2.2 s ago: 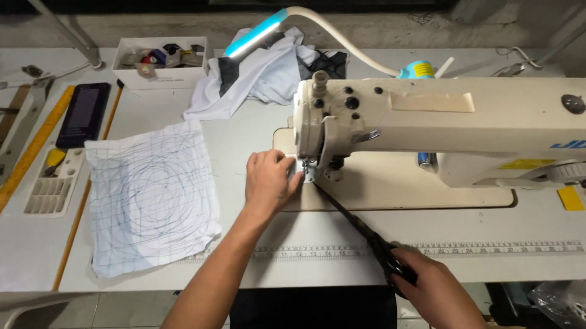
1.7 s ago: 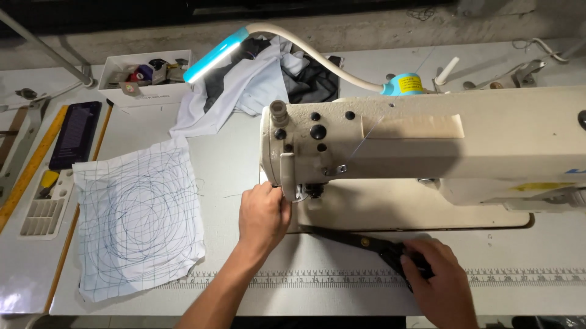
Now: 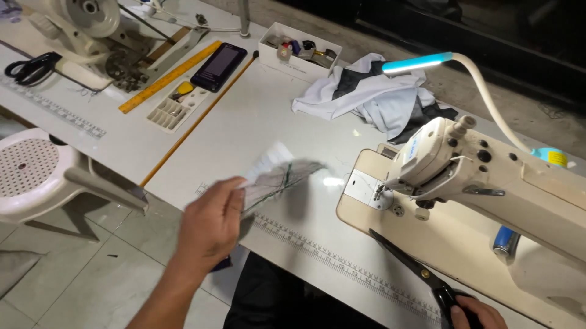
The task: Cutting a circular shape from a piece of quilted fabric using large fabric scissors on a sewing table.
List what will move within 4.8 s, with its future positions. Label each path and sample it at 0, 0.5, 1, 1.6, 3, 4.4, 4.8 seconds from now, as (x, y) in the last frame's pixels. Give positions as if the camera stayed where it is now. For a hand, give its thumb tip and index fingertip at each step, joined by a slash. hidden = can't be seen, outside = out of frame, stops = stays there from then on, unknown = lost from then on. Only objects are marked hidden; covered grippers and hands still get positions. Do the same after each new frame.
white quilted fabric with drawn circles: (273, 175) (251, 201) (266, 220) (263, 218) (263, 216) (266, 213) (272, 217)
large black fabric scissors: (425, 274) (408, 275) (390, 277) (338, 215) (337, 207) (339, 210) (352, 217)
left hand: (240, 194)/(245, 182) (258, 167)/(256, 148) (283, 174)/(282, 159) (285, 168)/(287, 169) (285, 165)/(287, 167) (290, 154)/(294, 156) (256, 161)/(256, 145)

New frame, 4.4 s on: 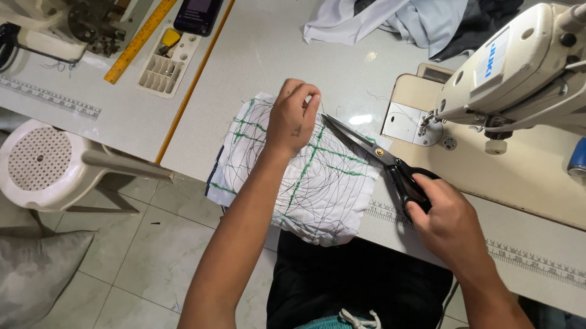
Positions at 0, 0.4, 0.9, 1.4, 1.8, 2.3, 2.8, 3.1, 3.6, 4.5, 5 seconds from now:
white quilted fabric with drawn circles: (298, 169) (303, 172) (277, 38) (315, 136) (320, 130) (330, 153) (328, 156) (325, 157) (321, 158) (320, 157) (328, 156)
large black fabric scissors: (381, 154) (398, 159) (426, 153) (445, 184) (468, 208) (421, 193) (410, 180) (367, 139) (363, 133) (365, 129) (389, 154)
left hand: (317, 97)/(320, 99) (277, 114)/(273, 94) (266, 94)/(270, 84) (299, 192)/(297, 164) (337, 185)/(325, 146) (319, 157)/(314, 132) (302, 93)/(302, 95) (298, 92)/(298, 98) (297, 95)/(296, 94) (299, 94)/(301, 95) (296, 94)/(296, 95)
right hand: (411, 204)/(415, 175) (421, 212)/(429, 183) (428, 211)/(448, 185) (460, 244)/(483, 215) (483, 275)/(511, 244) (440, 252)/(455, 221) (433, 239)/(447, 204) (390, 195)/(403, 158) (390, 182)/(396, 151) (395, 175)/(398, 148) (406, 205)/(408, 195)

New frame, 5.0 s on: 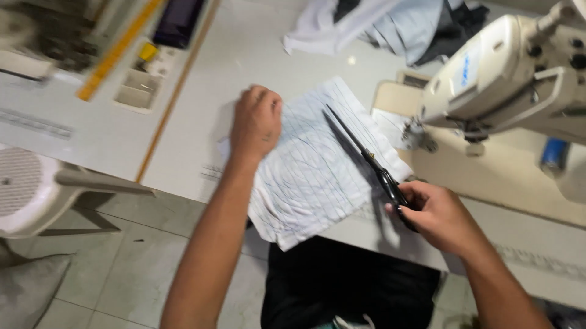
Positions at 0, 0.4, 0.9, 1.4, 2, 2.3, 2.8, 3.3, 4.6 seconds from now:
white quilted fabric with drawn circles: (313, 164) (305, 166) (281, 188) (282, 196) (281, 194) (282, 193) (282, 194) (283, 194) (277, 191)
large black fabric scissors: (373, 160) (447, 256) (417, 231) (393, 227) (388, 242) (389, 237) (396, 228) (399, 223) (402, 208)
left hand: (278, 103)/(278, 105) (346, 149)/(334, 110) (330, 183)/(303, 145) (330, 191)/(296, 153) stops
right hand: (392, 209)/(394, 199) (466, 299)/(464, 298) (420, 296)/(443, 270) (386, 287)/(418, 275) (383, 301)/(411, 292) (384, 295)/(414, 292) (400, 284)/(423, 282) (405, 275)/(423, 275) (420, 261)/(438, 256)

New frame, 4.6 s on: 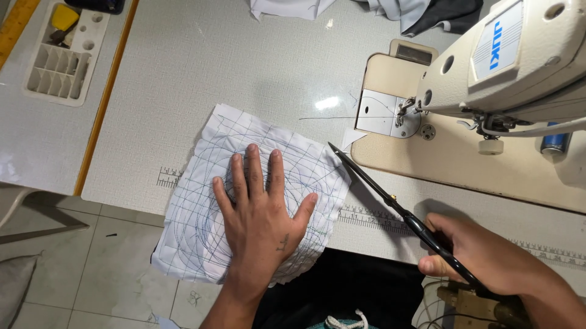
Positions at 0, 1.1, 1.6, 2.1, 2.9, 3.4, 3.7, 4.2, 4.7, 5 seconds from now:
white quilted fabric with drawn circles: (252, 196) (241, 188) (240, 187) (241, 187) (239, 185) (238, 187) (238, 187) (232, 186) (221, 181) (213, 177)
large black fabric scissors: (394, 203) (389, 201) (379, 197) (370, 190) (350, 172) (339, 157) (331, 149) (347, 149) (353, 153) (353, 159)
left hand: (316, 197)/(275, 150) (313, 204)/(286, 148) (313, 204)/(287, 148) (314, 204)/(288, 148) (314, 205)/(288, 148) (314, 204)/(288, 148) (313, 206)/(289, 150) (303, 222)/(297, 159) (281, 237)/(298, 170) (307, 169)/(261, 118)
right hand: (415, 262)/(432, 255) (412, 258)/(427, 248) (402, 255)/(427, 246) (388, 249)/(412, 240) (364, 227)/(391, 218) (356, 210)/(378, 204) (349, 199)/(377, 193) (366, 195)/(381, 193) (373, 198)/(386, 197) (374, 205)/(385, 200)

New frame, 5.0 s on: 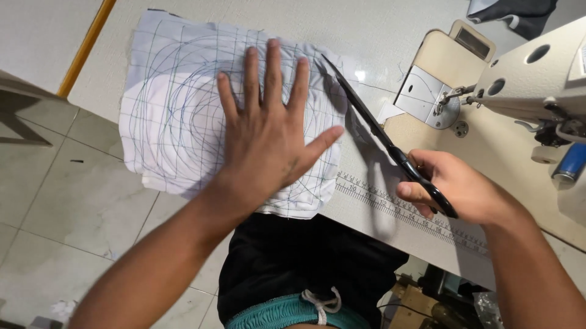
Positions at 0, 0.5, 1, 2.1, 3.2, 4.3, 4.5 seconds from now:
large black fabric scissors: (383, 135) (383, 126) (386, 128) (381, 122) (373, 110) (374, 126) (380, 125)
left hand: (339, 132)/(303, 62) (342, 138)/(290, 56) (340, 153)/(297, 59) (329, 172)/(314, 66) (325, 183)/(324, 86) (320, 179)/(311, 109) (318, 180)/(310, 111)
right hand: (393, 187)/(401, 185) (392, 178)/(403, 180) (396, 178)/(409, 179) (394, 176)/(406, 176) (385, 165)/(404, 164) (361, 196)/(409, 183) (368, 192)/(418, 183)

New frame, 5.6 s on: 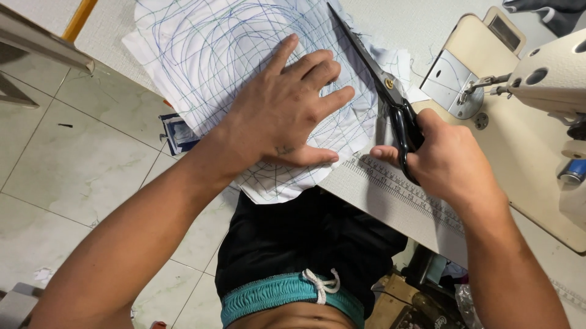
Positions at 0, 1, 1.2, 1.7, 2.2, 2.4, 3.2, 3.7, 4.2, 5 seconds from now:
white quilted fabric with drawn circles: (256, 84) (256, 84) (256, 83) (261, 84) (260, 83) (260, 83) (264, 88) (268, 90) stops
large black fabric scissors: (388, 86) (369, 56) (369, 50) (388, 78) (374, 60) (374, 60) (377, 54) (386, 58) stops
left hand: (335, 161)/(348, 88) (335, 163)/(348, 89) (339, 156)/(346, 86) (338, 90)/(303, 15) (338, 91)/(303, 16) (338, 91)/(303, 17) (337, 107)/(315, 29) (336, 121)/(324, 40) (334, 124)/(325, 42) (332, 130)/(330, 49)
right hand: (370, 156)/(425, 144) (354, 127)/(405, 118) (359, 123)/(408, 114) (398, 131)/(418, 139) (372, 111)/(397, 118) (371, 113)/(403, 120) (378, 100)/(409, 116) (390, 105)/(412, 120) (388, 104)/(424, 119) (390, 104)/(418, 116)

